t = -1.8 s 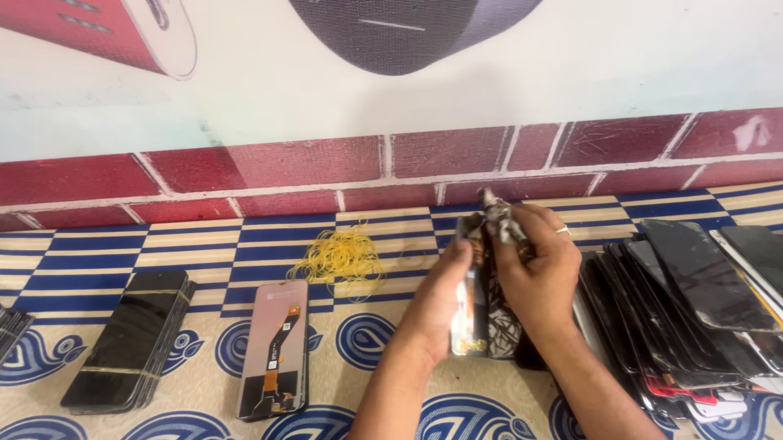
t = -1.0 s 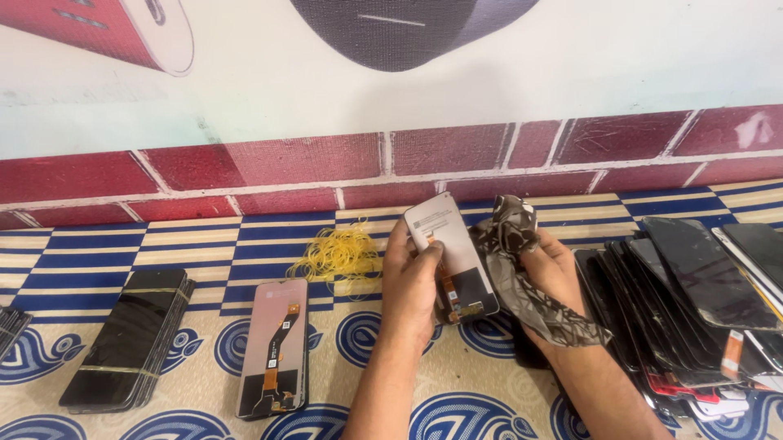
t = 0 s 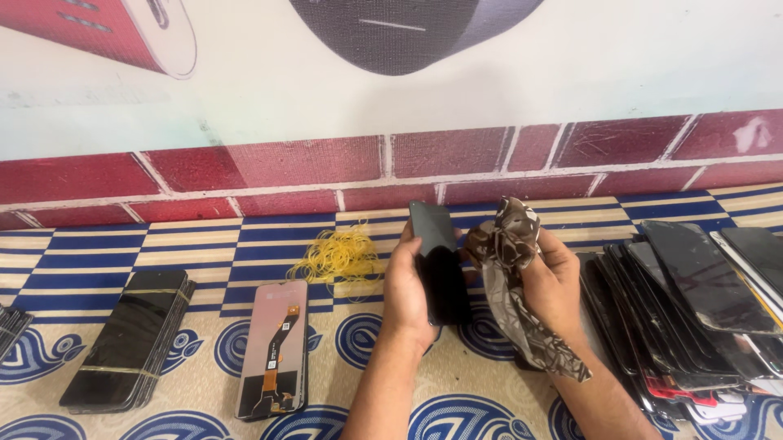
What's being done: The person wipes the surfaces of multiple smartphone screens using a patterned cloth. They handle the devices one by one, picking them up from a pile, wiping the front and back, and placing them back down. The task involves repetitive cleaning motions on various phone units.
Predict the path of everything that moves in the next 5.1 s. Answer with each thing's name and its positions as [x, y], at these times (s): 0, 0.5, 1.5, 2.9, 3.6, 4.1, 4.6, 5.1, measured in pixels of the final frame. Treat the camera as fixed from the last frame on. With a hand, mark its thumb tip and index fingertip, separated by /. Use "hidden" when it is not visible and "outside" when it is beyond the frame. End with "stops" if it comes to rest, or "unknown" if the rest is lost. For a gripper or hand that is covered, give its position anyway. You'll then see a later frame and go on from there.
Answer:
brown patterned cloth: [516, 279] [467, 331] [471, 299] [423, 320] [341, 345] [346, 347] [486, 303] [579, 287]
phone screen with pink-white back: [439, 263] [426, 240] [447, 250] [366, 268] [275, 318] [277, 319] [273, 346] [273, 346]
black phone screen: hidden [536, 305] [536, 305] [536, 305] [536, 305] [536, 305] [536, 305] [508, 285]
left hand: [414, 238]/[436, 211] [409, 230]/[412, 203] [431, 239]/[450, 207] [389, 274]/[351, 267] [296, 329]/[246, 313] [302, 327]/[243, 304] [447, 250]/[443, 265] [540, 284]/[513, 274]
right hand: [515, 244]/[504, 228] [456, 305]/[445, 279] [475, 279]/[468, 253] [411, 280]/[399, 274] [333, 311]/[332, 287] [335, 306]/[343, 287] [480, 256]/[480, 241] [573, 239]/[569, 238]

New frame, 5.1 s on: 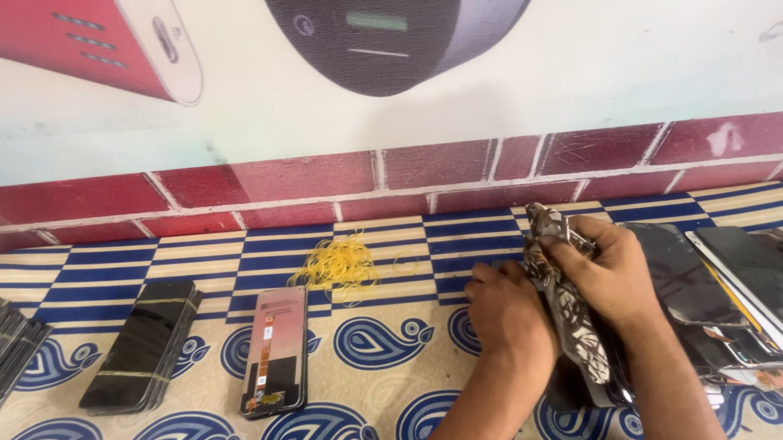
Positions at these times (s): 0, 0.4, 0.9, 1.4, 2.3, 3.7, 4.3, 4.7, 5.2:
brown patterned cloth: [560, 287] [561, 266] [489, 285] [477, 297] [454, 273] [482, 256] [480, 263] [478, 249] [455, 266]
black phone screen: [471, 293] [472, 269] [443, 255] [440, 244] [443, 242] [455, 264] [449, 257] [458, 276] [456, 249]
left hand: [525, 285]/[500, 277] [475, 239]/[491, 244] [437, 230]/[476, 246] [455, 249]/[467, 230] [428, 231]/[469, 227] [438, 230]/[481, 215] [420, 230]/[465, 211] [447, 234]/[493, 226] [427, 234]/[482, 235]
right hand: [553, 242]/[550, 242] [573, 228]/[567, 221] [502, 254]/[505, 250] [490, 265]/[491, 256] [464, 281]/[448, 242] [488, 260]/[481, 221] [487, 274]/[482, 240] [484, 257]/[477, 222] [469, 279]/[456, 240]

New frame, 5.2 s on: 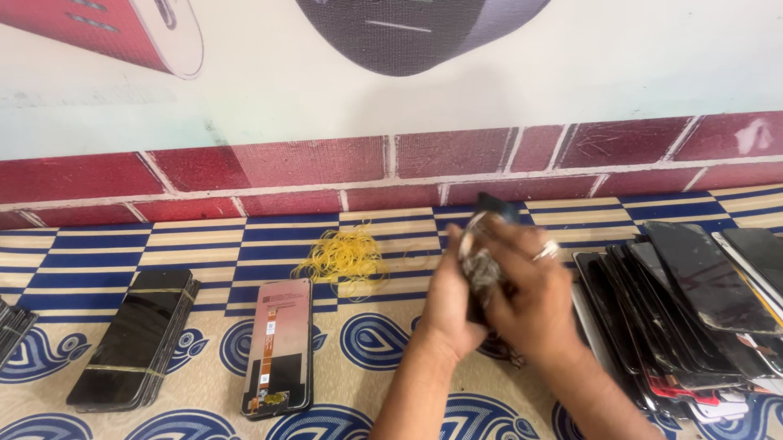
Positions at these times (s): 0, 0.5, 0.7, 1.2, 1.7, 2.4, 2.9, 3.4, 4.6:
brown patterned cloth: [481, 263] [466, 291] [523, 244] [546, 248] [541, 254] [415, 316] [354, 350] [462, 315] [632, 247]
black phone screen: [487, 244] [468, 238] [498, 262] [484, 254] [492, 257] [362, 268] [286, 321] [282, 349] [282, 349]
left hand: [449, 227]/[507, 229] [429, 225]/[486, 232] [479, 235]/[499, 203] [468, 226]/[470, 202] [486, 230]/[485, 228] [386, 279]/[346, 249] [308, 336]/[246, 333] [399, 297]/[391, 285] [630, 293]/[601, 295]
right hand: [495, 277]/[484, 234] [484, 299]/[470, 263] [526, 248]/[522, 211] [554, 248]/[545, 223] [542, 264]/[526, 231] [420, 294]/[404, 271] [348, 310]/[337, 306] [468, 265]/[455, 256] [659, 214]/[633, 215]

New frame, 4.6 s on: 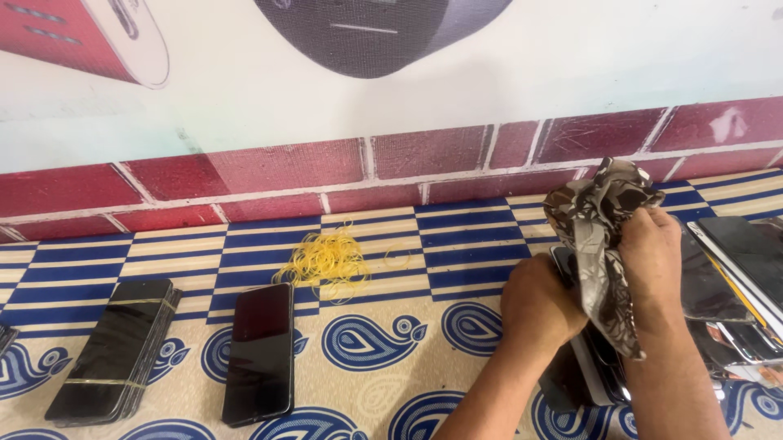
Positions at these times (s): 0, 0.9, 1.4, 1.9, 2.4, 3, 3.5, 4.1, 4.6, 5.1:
brown patterned cloth: [599, 238] [608, 237] [621, 236] [616, 239] [634, 244] [600, 245] [608, 244] [441, 303] [430, 302] [429, 281]
black phone screen: hidden [558, 287] [549, 271] [565, 288] [569, 287] [526, 287] [520, 274] [428, 246] [406, 252] [412, 253]
left hand: [597, 283]/[571, 286] [544, 268]/[538, 279] [509, 243]/[502, 240] [521, 258]/[524, 254] [523, 263]/[527, 257] [514, 258]/[533, 246] [518, 257]/[524, 239] [392, 230]/[445, 225] [384, 233]/[414, 216] [380, 235]/[425, 216]
right hand: [624, 204]/[599, 206] [636, 192]/[616, 208] [630, 193]/[622, 191] [627, 177]/[605, 178] [615, 197]/[615, 179] [617, 219]/[595, 210] [630, 208]/[610, 222] [448, 307]/[435, 264] [439, 308]/[426, 274] [440, 297]/[429, 262]

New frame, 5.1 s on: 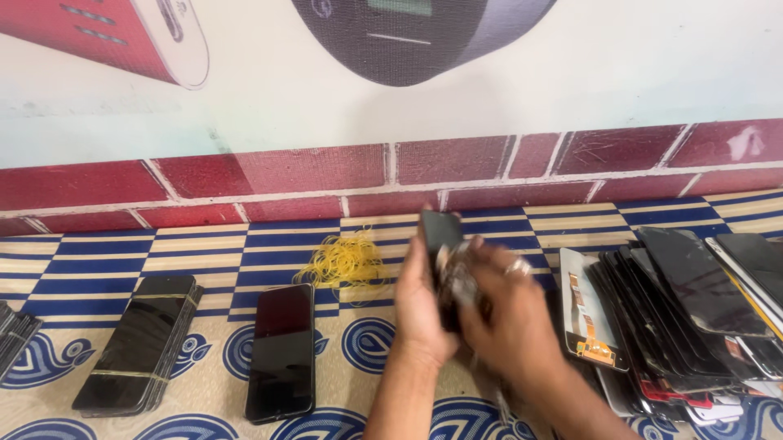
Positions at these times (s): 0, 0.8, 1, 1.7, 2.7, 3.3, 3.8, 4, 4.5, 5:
brown patterned cloth: [459, 284] [454, 268] [470, 262] [467, 299] [487, 251] [532, 268] [514, 294] [515, 299] [469, 319] [395, 337]
black phone screen: [442, 257] [452, 276] [449, 268] [435, 256] [468, 275] [455, 259] [445, 261] [467, 257] [431, 276] [291, 309]
left hand: [412, 237]/[455, 222] [414, 241]/[469, 225] [423, 236]/[456, 212] [405, 235]/[447, 223] [454, 240]/[470, 212] [446, 240]/[427, 217] [435, 236]/[450, 220] [461, 244]/[445, 215] [444, 265]/[397, 231] [320, 323]/[265, 310]
right hand: [469, 300]/[459, 266] [468, 280]/[455, 244] [478, 272]/[470, 240] [468, 299]/[463, 271] [489, 257]/[483, 222] [553, 239]/[537, 228] [532, 262]/[513, 247] [529, 263]/[512, 246] [481, 278]/[464, 267] [403, 289]/[384, 280]

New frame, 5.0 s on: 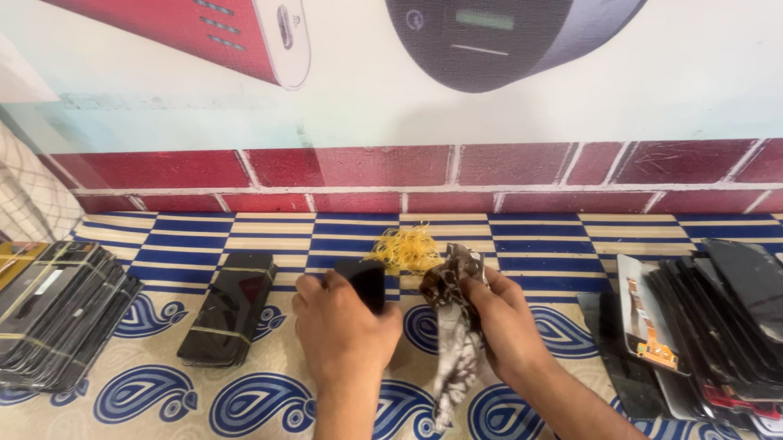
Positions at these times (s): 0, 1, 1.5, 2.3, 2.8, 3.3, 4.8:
brown patterned cloth: [455, 324] [602, 296] [663, 326] [601, 285] [528, 310] [534, 265] [515, 296]
black phone screen: [362, 291] [353, 328] stops
white-backed phone screen with orange cable: [646, 314] [646, 314] [660, 299] [569, 262] [540, 245] [544, 270] [521, 246]
left hand: [391, 304]/[343, 288] [566, 253]/[553, 224] [634, 295]/[619, 281] [527, 243]/[536, 238] [506, 235]/[533, 242] [515, 236]/[541, 235] [484, 235]/[514, 223]
right hand: [465, 281]/[447, 271] [598, 244]/[580, 243] [661, 262]/[673, 256] [628, 249]/[614, 240] [538, 308]/[531, 270] [545, 272]/[536, 239] [529, 310]/[512, 281]

